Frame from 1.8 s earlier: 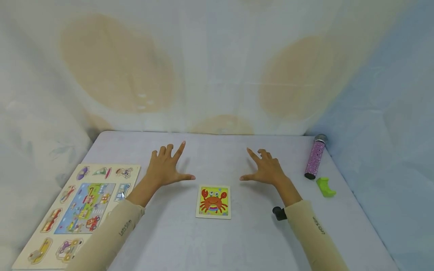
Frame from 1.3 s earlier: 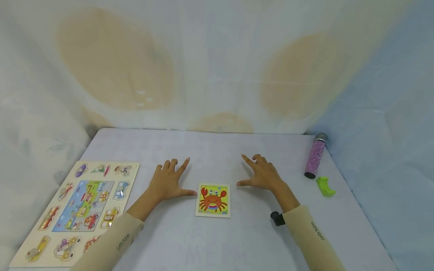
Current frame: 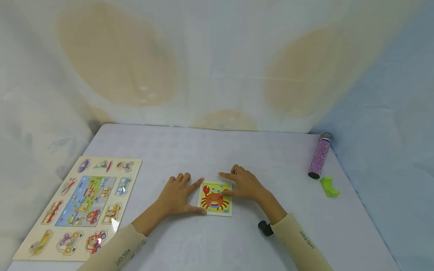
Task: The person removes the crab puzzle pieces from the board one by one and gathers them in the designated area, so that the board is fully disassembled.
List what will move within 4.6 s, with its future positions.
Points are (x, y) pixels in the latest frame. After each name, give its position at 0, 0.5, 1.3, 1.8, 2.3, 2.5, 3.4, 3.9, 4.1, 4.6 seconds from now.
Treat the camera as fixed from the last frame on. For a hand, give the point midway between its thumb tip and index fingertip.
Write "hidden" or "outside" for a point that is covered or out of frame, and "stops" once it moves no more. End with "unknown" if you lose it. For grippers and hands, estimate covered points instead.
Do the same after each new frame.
left hand: (206, 195) (207, 194) (208, 195) (208, 195) (208, 199) (210, 201) (217, 204) (217, 205) (219, 204) (213, 206)
right hand: (220, 185) (208, 188) (207, 189) (205, 189) (206, 189) (207, 189) (207, 186) stops

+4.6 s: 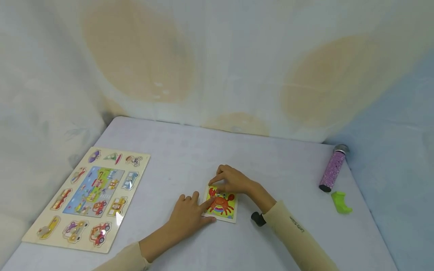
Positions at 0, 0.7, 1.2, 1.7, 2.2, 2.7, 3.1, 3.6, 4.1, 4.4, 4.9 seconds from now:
left hand: (217, 209) (214, 210) (214, 210) (220, 209) (224, 207) (223, 206) (224, 206) (224, 207) (223, 207) (223, 205) (223, 203)

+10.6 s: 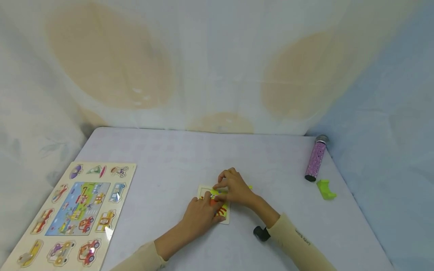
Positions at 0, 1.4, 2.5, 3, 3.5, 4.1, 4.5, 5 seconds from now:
crab eyes puzzle piece: (216, 193) (250, 191) (263, 190) stops
left hand: (225, 210) (203, 202) (203, 203) (221, 217) stops
right hand: (214, 194) (253, 195) (256, 187) (224, 195) (219, 196) (223, 189) (221, 195) (221, 199)

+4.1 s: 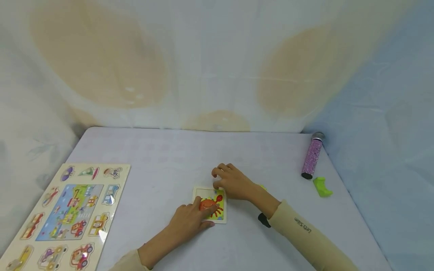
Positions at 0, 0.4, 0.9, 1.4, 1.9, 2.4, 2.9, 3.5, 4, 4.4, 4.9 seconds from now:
crab right-claw puzzle piece: (219, 196) (219, 196) (219, 196) (220, 196) (220, 194) (220, 194) (259, 185) (275, 190) stops
left hand: (217, 216) (217, 216) (217, 216) (217, 216) (217, 216) (218, 216) (217, 216) (208, 213) (197, 205) (202, 216) (198, 221)
right hand: (219, 189) (217, 195) (217, 199) (217, 196) (217, 195) (218, 193) (257, 187) (272, 191) (232, 195) (203, 200) (198, 198)

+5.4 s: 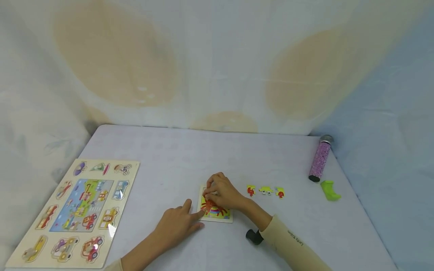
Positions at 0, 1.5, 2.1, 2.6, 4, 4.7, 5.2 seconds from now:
left hand: (206, 219) (201, 202) (204, 202) stops

